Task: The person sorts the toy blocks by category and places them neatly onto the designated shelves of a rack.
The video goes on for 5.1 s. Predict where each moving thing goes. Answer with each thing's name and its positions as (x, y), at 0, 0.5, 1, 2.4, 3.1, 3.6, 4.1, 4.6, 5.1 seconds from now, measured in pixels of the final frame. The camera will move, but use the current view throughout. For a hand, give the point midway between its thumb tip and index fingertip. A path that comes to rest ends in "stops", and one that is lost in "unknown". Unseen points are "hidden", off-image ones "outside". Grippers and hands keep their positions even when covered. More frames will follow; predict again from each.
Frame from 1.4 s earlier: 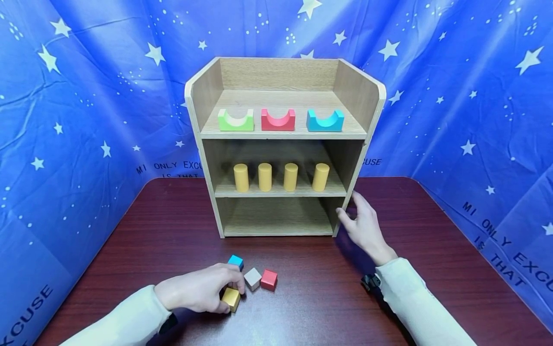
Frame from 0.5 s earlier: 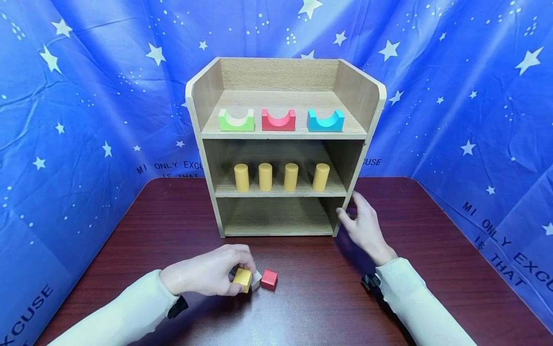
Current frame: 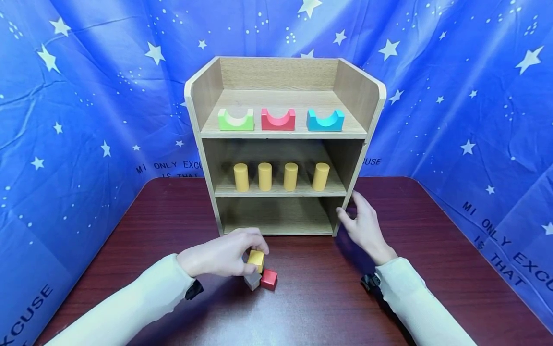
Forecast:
yellow cube block: (256, 260) (267, 248) (276, 239) (301, 226) (308, 223) stops
left hand: (264, 263) (277, 250) (284, 241) (310, 227) (317, 225) stops

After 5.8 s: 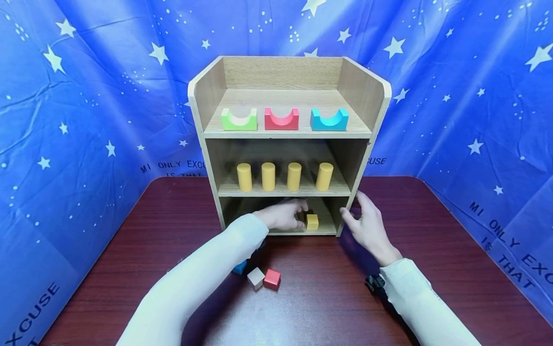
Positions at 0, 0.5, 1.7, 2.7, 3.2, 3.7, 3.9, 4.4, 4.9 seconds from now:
left hand: (311, 220) (306, 220) (295, 229) (281, 238) (271, 243) (263, 248) (260, 250) (254, 257) (249, 264)

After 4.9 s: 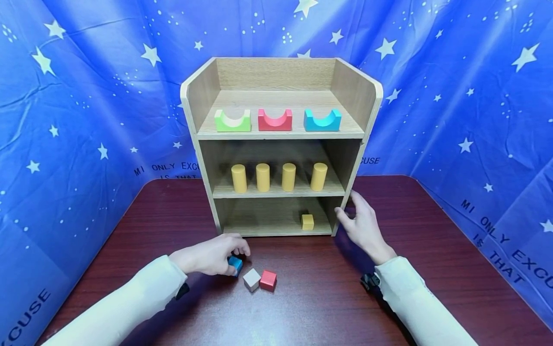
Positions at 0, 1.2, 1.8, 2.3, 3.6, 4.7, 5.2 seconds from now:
blue cube block: (235, 265) (236, 265) (236, 264) (242, 258) (261, 236) (279, 226) (283, 224)
left hand: (245, 266) (242, 270) (242, 270) (249, 262) (268, 240) (286, 228) (290, 225)

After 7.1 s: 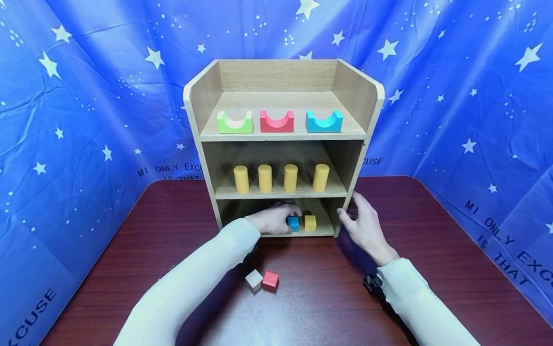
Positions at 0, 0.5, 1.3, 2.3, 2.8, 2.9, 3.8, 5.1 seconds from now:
gray cube block: (254, 281) (254, 281) (254, 281) (254, 281) (254, 281) (254, 281) (254, 280) (256, 262)
left hand: (300, 224) (294, 224) (280, 233) (269, 256) (262, 269) (262, 272) (259, 283) (263, 266)

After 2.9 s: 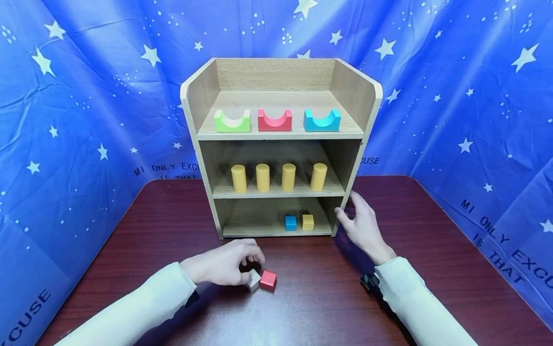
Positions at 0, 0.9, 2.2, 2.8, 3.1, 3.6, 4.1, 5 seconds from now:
gray cube block: (253, 280) (251, 279) (254, 262) (262, 243) (264, 236) (267, 227) (271, 223) (272, 223)
left hand: (259, 271) (256, 283) (261, 265) (269, 245) (270, 238) (275, 228) (279, 223) (279, 225)

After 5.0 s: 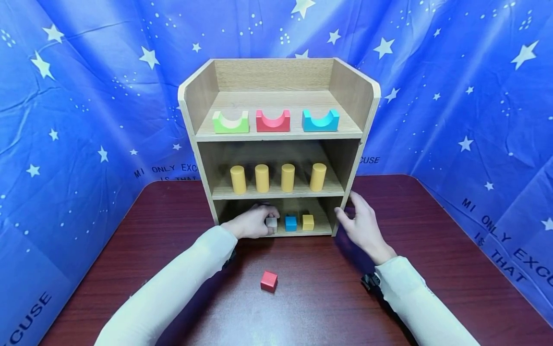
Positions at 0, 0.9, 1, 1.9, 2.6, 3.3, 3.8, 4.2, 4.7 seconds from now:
left hand: (279, 226) (273, 224) (272, 224) (276, 243) (276, 261) (275, 283) stops

